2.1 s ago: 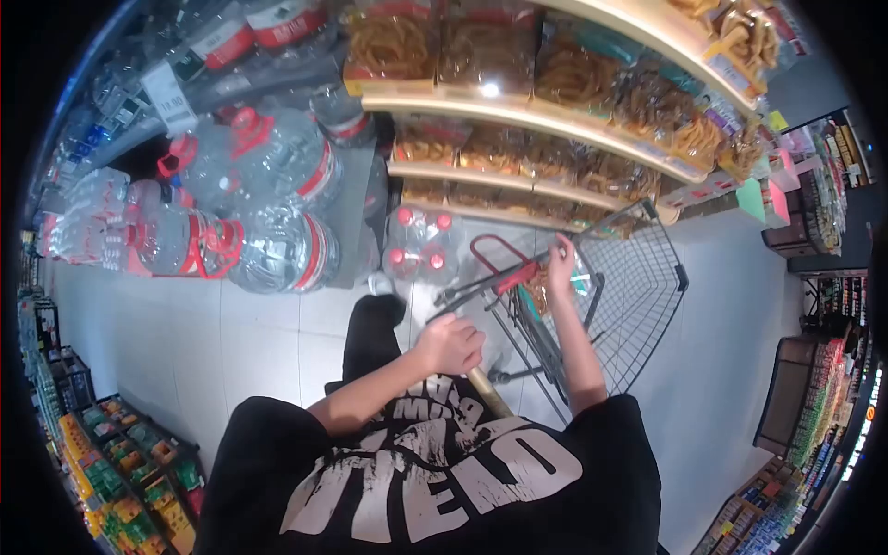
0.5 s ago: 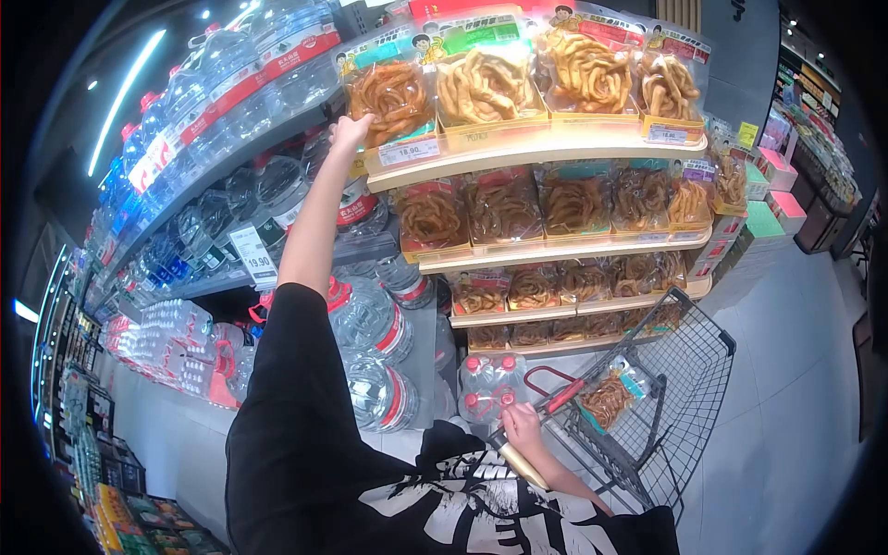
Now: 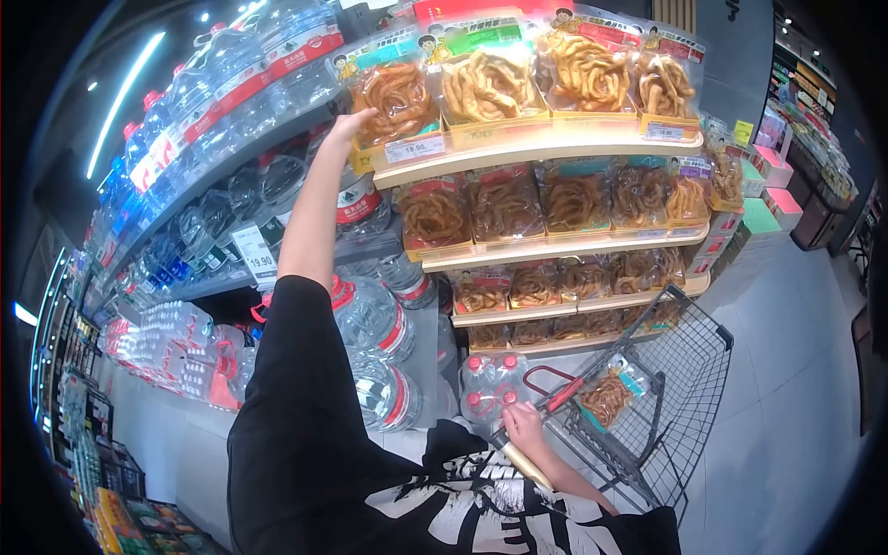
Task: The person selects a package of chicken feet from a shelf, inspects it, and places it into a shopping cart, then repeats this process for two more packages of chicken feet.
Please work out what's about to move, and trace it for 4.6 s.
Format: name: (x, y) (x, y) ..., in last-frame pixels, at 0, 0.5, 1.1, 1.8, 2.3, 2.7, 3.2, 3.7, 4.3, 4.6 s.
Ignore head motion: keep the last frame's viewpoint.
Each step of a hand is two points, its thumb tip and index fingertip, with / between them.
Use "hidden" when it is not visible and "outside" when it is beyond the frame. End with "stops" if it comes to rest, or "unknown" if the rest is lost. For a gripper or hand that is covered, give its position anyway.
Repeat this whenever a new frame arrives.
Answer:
teal-trimmed chicken feet package: (391, 94) (394, 90) (325, 101) (582, 439) (578, 442) (576, 449) (499, 433) (499, 433) (601, 449) (602, 447)
left hand: (378, 109)/(370, 118) (371, 110)/(359, 113) (282, 127)/(283, 124) (547, 443)/(546, 439) (538, 441)/(538, 446) (534, 429)/(552, 428) (519, 436)/(523, 456) (527, 435)/(527, 451) (547, 432)/(563, 445) (554, 438)/(569, 448)
right hand: (505, 413)/(508, 417) (498, 416)/(501, 416) (485, 424)/(483, 424) (624, 429)/(607, 417) (609, 427)/(604, 421) (647, 427)/(609, 421) (649, 427)/(627, 417) (630, 426)/(613, 421) (657, 432)/(615, 418) (656, 431)/(619, 415)

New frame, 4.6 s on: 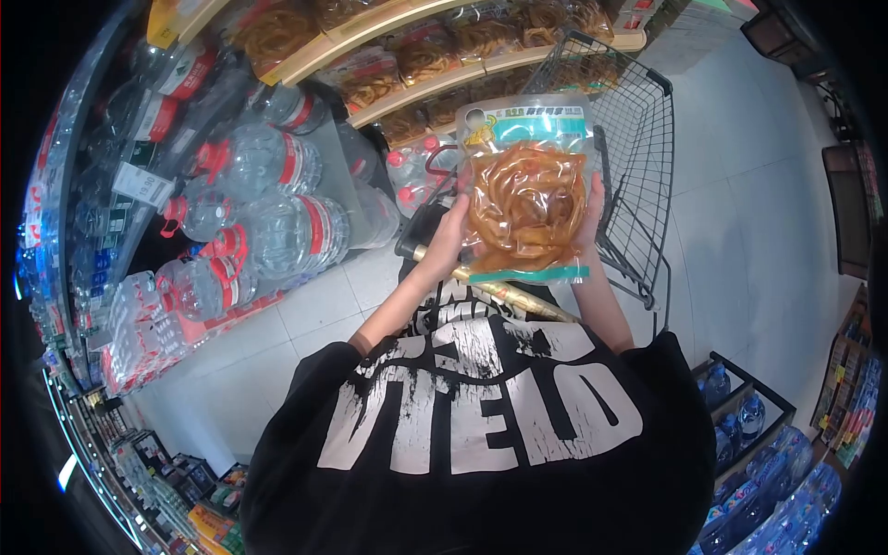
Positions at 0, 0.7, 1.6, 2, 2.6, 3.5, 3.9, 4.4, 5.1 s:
teal-trimmed chicken feet package: (527, 194) (514, 193) (632, 211) (608, 165) (566, 154) (545, 145) (540, 151) (536, 153) (536, 157)
left hand: (465, 197)/(492, 206) (480, 220)/(480, 216) (494, 224)/(493, 234) (510, 242)/(492, 250) (507, 238)/(495, 246) (504, 240)/(496, 248) (500, 242)/(492, 248) stops
right hand: (598, 172)/(543, 156) (560, 169)/(547, 166) (616, 177)/(598, 176) (649, 185)/(631, 175) (593, 155)/(583, 157) (523, 173)/(527, 170) (541, 166)/(547, 162) (548, 153)/(564, 152) (570, 161)/(572, 168)

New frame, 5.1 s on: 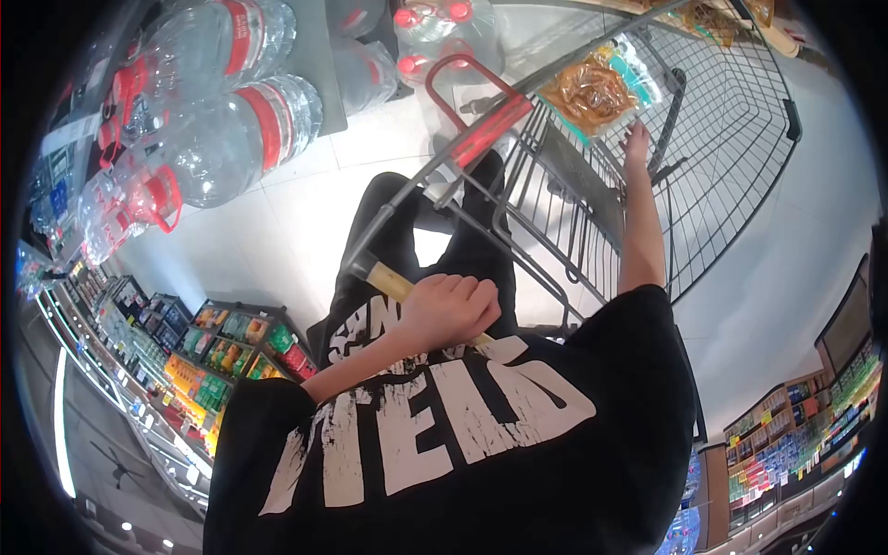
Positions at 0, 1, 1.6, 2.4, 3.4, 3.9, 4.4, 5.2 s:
teal-trimmed chicken feet package: hidden hidden hidden hidden hidden hidden (215, 139) (285, 108)
left hand: (486, 291)/(474, 302) (212, 277)/(213, 264) unknown
right hand: (637, 118)/(634, 121) (351, 192)/(351, 172) (339, 152)/(361, 146) (345, 155)/(355, 148) (361, 143)/(370, 134) (345, 149)/(360, 139) (163, 282)/(151, 206) (177, 315)/(198, 284)

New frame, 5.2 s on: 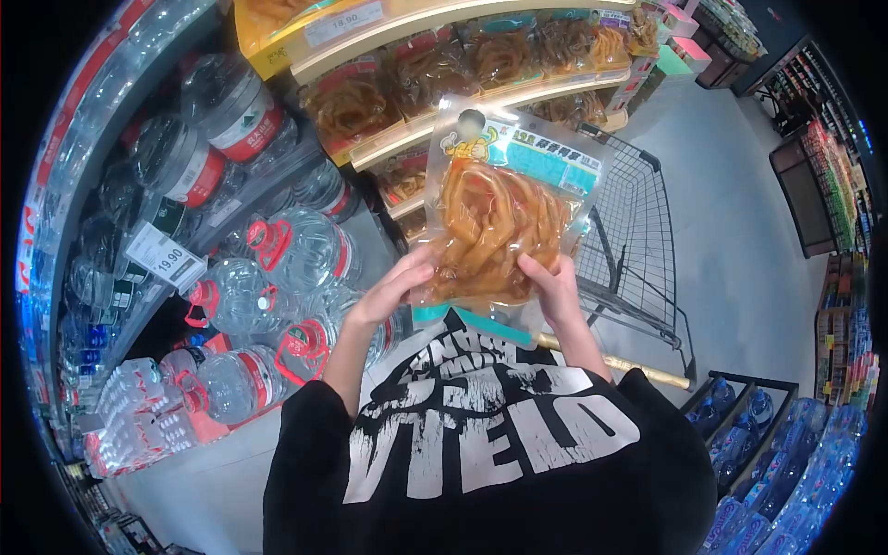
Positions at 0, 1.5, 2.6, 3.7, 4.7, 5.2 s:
teal-trimmed chicken feet package: (499, 226) (502, 266) (638, 253) (568, 234) stops
left hand: (429, 263)/(447, 245) (510, 272)/(535, 271) (617, 260)/(611, 261) (560, 307)/(554, 296) (560, 302)/(556, 296) (542, 283)/(541, 280)
right hand: (520, 256)/(516, 258) (583, 349)/(539, 313) (665, 271)/(661, 263) (584, 238)/(589, 234) (557, 256)/(556, 246) (541, 277)/(533, 258)

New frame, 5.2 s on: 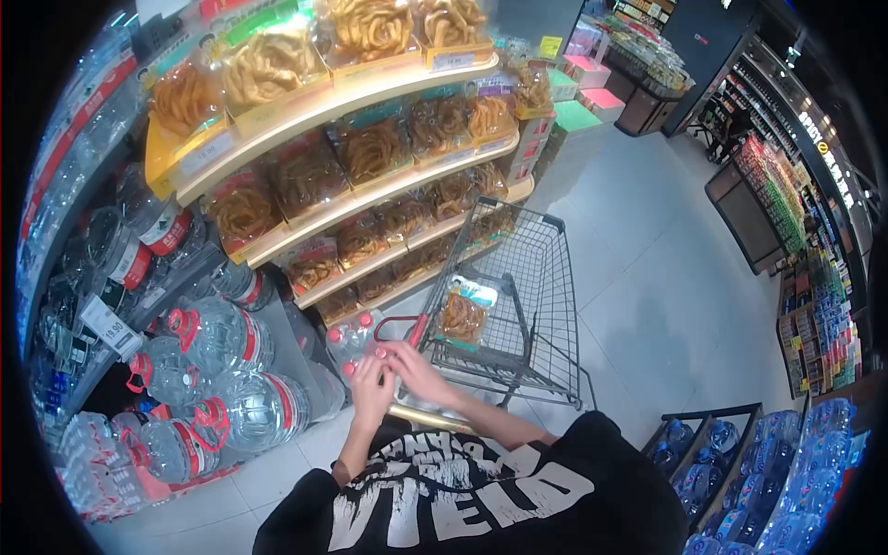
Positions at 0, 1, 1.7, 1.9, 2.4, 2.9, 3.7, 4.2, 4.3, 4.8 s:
teal-trimmed chicken feet package: (185, 94) (185, 94) (185, 94) (189, 90) (175, 94) (82, 122) (329, 394) (346, 367) (348, 364) (380, 371)
left hand: (389, 369)/(389, 366) (195, 271)/(201, 268) (168, 81)/(157, 52) (161, 74)/(144, 53) (141, 66)/(142, 66) unknown
right hand: (389, 363)/(384, 346) (352, 392)/(359, 395) (356, 393)/(361, 396) (357, 396)/(364, 397) (357, 396)/(364, 397) (353, 390)/(360, 393) (380, 394)/(353, 376) (353, 388)/(361, 358) (357, 387)/(362, 359) (397, 375)/(399, 370)

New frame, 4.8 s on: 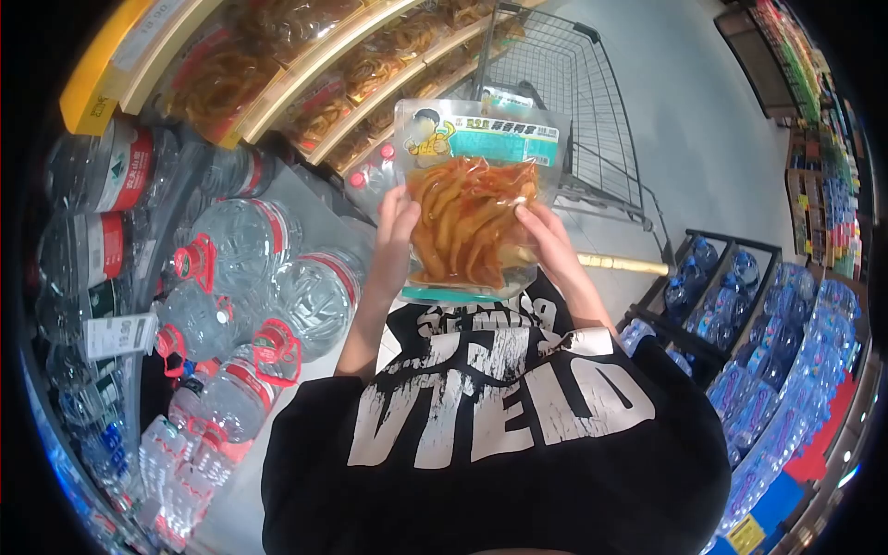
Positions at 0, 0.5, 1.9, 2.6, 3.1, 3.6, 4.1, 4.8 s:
teal-trimmed chicken feet package: (472, 205) (563, 162) (539, 192) (554, 188) (568, 191) (658, 180) (623, 158) (518, 132)
left hand: (411, 203)/(412, 187) (552, 180)/(517, 156) (533, 192)/(562, 203) (536, 195)/(547, 194) (539, 204)/(539, 186) (547, 201)/(564, 198) (552, 248)/(542, 246) (532, 253)/(523, 259)
right hand: (523, 208)/(507, 200) (598, 149)/(584, 150) (648, 166)/(617, 173) (645, 171)/(593, 164) (605, 177)/(582, 167) (648, 165)/(639, 174) (617, 158)/(602, 159) (546, 130)/(540, 119)

